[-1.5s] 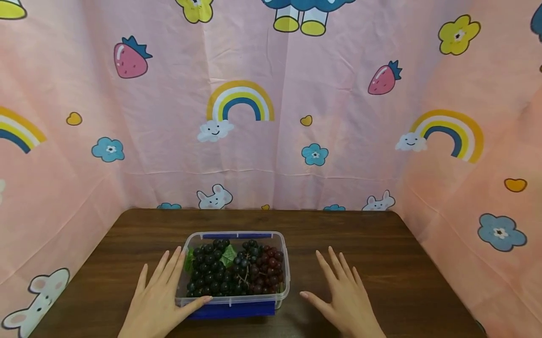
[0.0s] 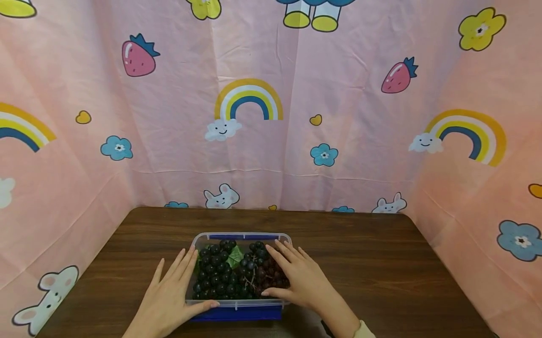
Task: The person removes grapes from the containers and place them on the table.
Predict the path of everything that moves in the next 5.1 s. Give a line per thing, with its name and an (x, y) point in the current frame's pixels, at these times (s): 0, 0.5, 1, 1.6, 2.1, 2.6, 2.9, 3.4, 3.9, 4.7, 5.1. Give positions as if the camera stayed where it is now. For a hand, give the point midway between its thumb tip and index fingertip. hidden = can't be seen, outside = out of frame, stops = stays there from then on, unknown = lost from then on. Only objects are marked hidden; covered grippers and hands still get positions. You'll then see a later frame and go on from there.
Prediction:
dark red grape bunch: (270, 273) (270, 273) (270, 273) (270, 274) (270, 271) (272, 269) (273, 264) (274, 259) (276, 252) (292, 241) (307, 236)
right hand: (256, 267) (255, 276) (260, 276) (260, 272) (260, 270) (260, 265) (261, 261) (263, 255) (265, 248) (281, 239) (294, 235)

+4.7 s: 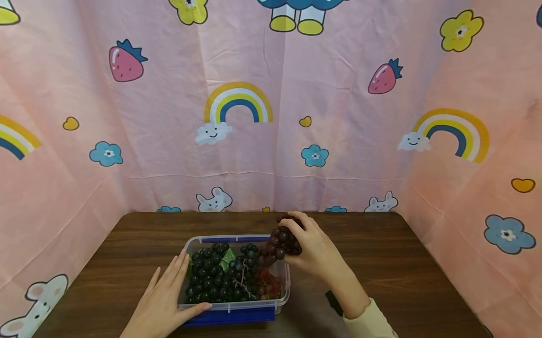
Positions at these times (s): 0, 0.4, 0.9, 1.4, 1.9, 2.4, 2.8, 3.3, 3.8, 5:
dark red grape bunch: (282, 241) (296, 235) (314, 235) (329, 236) (341, 236) (351, 233) (363, 234) (375, 234) (389, 234) (386, 231)
right hand: (272, 240) (285, 236) (303, 234) (318, 236) (331, 234) (343, 232) (354, 232) (366, 232) (380, 231) (377, 229)

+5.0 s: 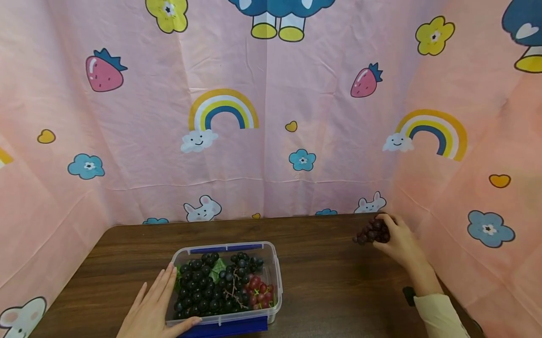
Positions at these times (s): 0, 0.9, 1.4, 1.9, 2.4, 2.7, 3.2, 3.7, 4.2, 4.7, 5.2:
dark red grape bunch: (375, 231) (375, 245) (375, 252) (382, 264) stops
right hand: (366, 230) (364, 245) (363, 249) (364, 250) (363, 252) (362, 254) (357, 262) (356, 270) (351, 279) (328, 274) (300, 269)

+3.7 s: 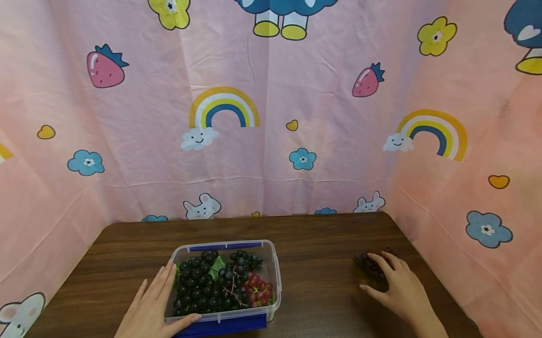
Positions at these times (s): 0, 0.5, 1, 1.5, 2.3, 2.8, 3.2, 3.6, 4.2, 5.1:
right hand: (355, 270) (350, 278) (327, 273) (300, 268) (255, 266) (237, 273) (230, 273) (223, 274) (219, 276) (224, 270)

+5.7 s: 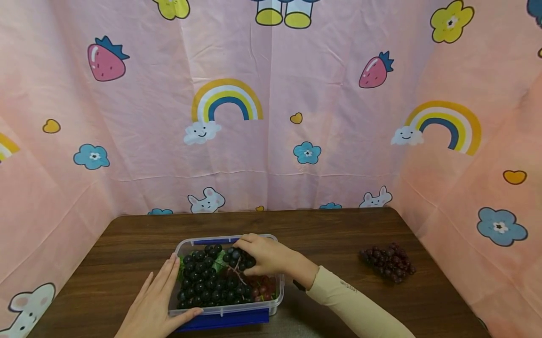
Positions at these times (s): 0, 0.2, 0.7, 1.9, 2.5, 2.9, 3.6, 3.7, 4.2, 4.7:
small black grape bunch: (240, 258) (240, 256) (240, 250) (242, 236) (251, 228) (260, 224) (283, 221) (286, 221) (302, 223) (318, 225)
right hand: (230, 259) (230, 259) (230, 252) (231, 238) (240, 231) (248, 227) (271, 224) (274, 224) (287, 225) (303, 227)

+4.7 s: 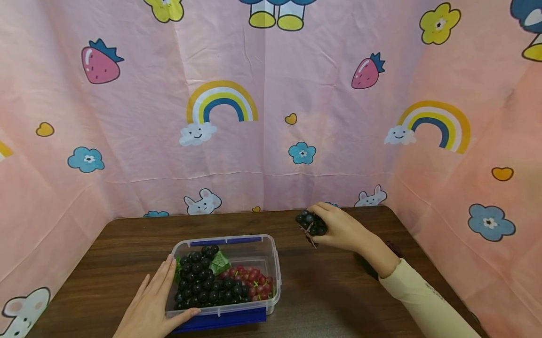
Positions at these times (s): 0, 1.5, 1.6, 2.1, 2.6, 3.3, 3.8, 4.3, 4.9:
small black grape bunch: (313, 223) (339, 245) (341, 246) (346, 254) (328, 250) (311, 249) (309, 251) stops
right hand: (299, 226) (325, 246) (327, 248) (331, 254) (316, 252) (299, 250) (296, 251) (299, 251) (307, 254)

